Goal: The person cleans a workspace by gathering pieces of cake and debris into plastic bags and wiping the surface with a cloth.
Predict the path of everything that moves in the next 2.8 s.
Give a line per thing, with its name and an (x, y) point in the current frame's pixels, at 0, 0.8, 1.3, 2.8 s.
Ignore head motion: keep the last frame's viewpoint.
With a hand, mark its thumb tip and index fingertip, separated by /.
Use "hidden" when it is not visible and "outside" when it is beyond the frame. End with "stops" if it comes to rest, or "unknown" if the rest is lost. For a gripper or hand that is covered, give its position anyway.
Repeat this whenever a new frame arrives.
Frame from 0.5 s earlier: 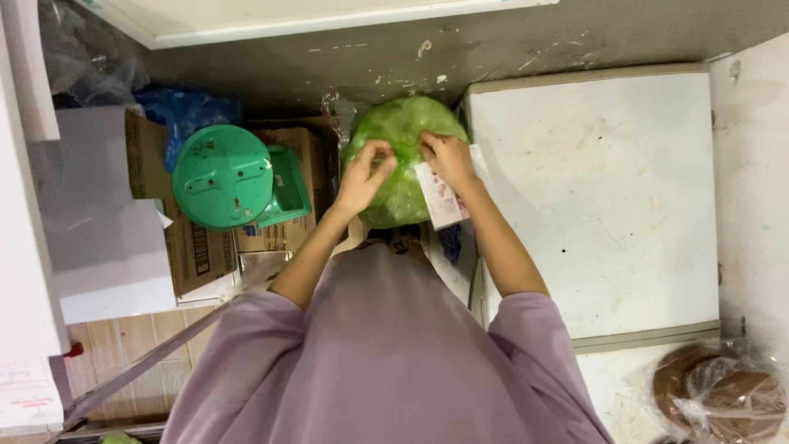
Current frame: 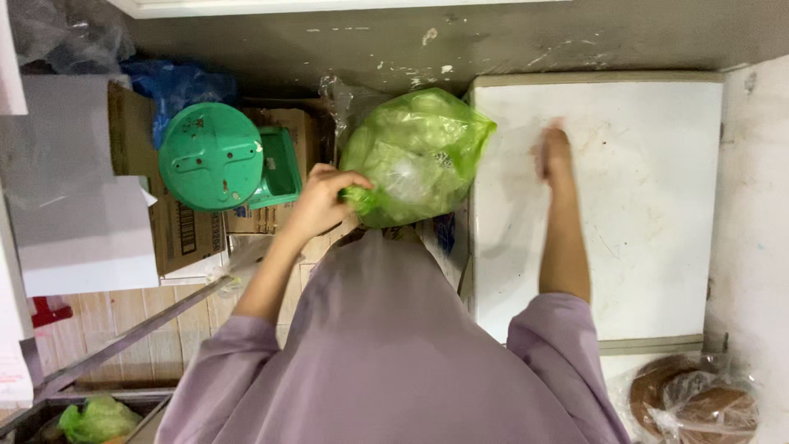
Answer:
left hand: (349, 200)/(370, 188) (349, 222)/(358, 210) (355, 175)/(355, 160) (412, 129)/(411, 131)
right hand: (567, 116)/(545, 122) (438, 213)/(427, 148) (473, 185)/(480, 178) (421, 145)/(426, 137)

